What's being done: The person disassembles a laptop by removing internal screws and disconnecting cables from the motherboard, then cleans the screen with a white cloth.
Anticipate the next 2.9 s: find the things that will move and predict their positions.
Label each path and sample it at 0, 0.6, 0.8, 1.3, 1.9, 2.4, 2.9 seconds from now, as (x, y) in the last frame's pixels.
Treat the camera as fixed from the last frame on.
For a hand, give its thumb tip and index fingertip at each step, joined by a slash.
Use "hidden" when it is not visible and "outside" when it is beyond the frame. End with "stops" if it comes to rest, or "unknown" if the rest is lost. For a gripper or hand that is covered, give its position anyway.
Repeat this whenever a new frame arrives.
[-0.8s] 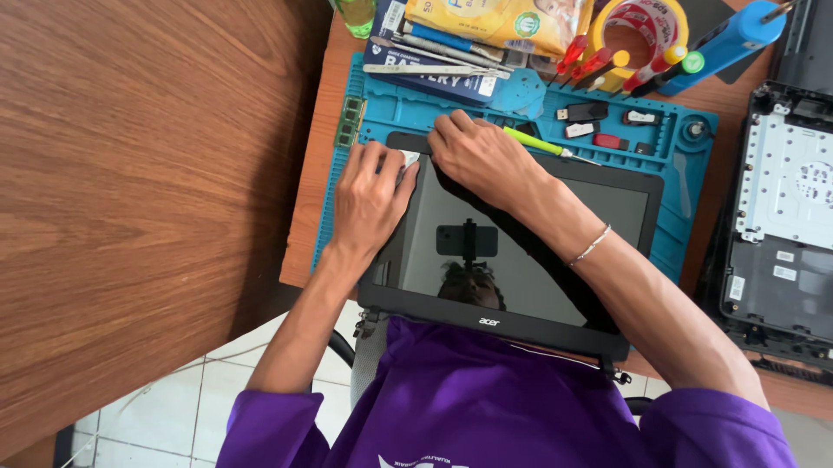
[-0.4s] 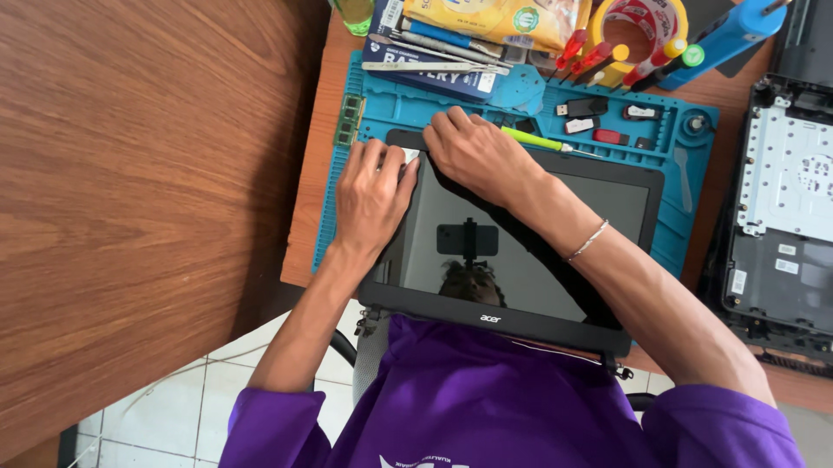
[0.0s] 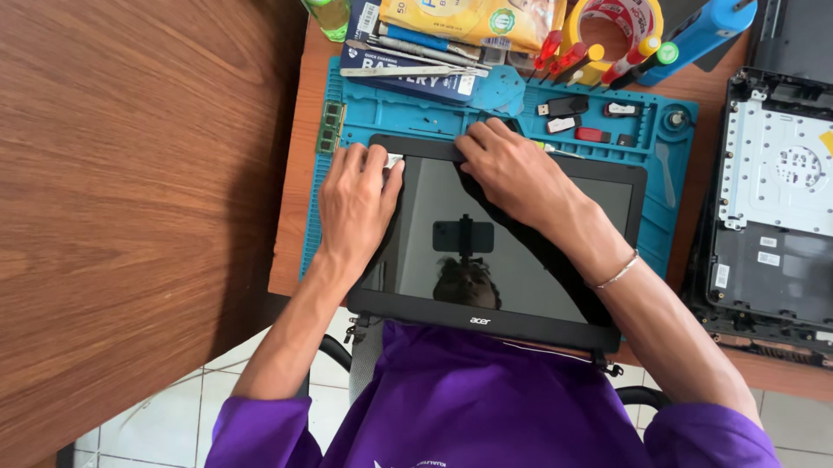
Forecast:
small white folded cloth: (392, 161) (393, 163) (391, 163) (381, 170) (412, 201) (482, 192) (497, 185)
left hand: (399, 164)/(382, 165) (399, 171)/(386, 167) (394, 180)/(384, 173) (383, 192)/(371, 185) (411, 227)/(403, 213) (474, 216)/(479, 198) (486, 205)/(496, 184)
right hand: (466, 173)/(469, 152) (473, 171)/(473, 149) (479, 171)/(476, 149) (488, 173)/(475, 148) (518, 189)/(516, 167) (565, 190)/(570, 168) (548, 189)/(548, 163)

